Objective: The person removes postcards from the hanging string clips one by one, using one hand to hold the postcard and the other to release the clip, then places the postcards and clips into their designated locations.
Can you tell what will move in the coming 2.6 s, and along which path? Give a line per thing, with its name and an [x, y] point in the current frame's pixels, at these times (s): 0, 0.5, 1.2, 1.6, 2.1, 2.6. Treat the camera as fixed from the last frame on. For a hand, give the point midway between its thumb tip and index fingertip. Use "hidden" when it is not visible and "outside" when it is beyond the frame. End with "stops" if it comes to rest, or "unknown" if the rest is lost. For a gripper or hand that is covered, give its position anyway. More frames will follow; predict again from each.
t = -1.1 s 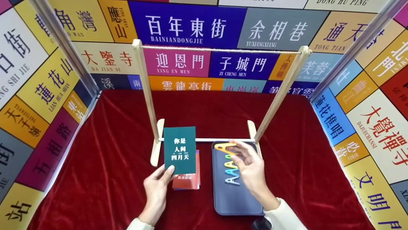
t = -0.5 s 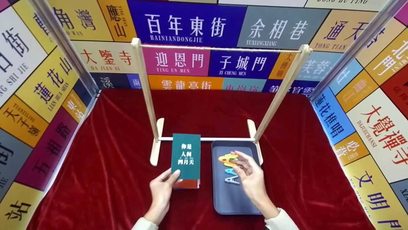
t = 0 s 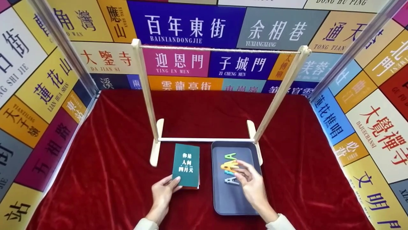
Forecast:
orange clothespin: [230, 167] [231, 174] [232, 183] stops
right hand: [239, 164] [241, 171] [241, 180] stops

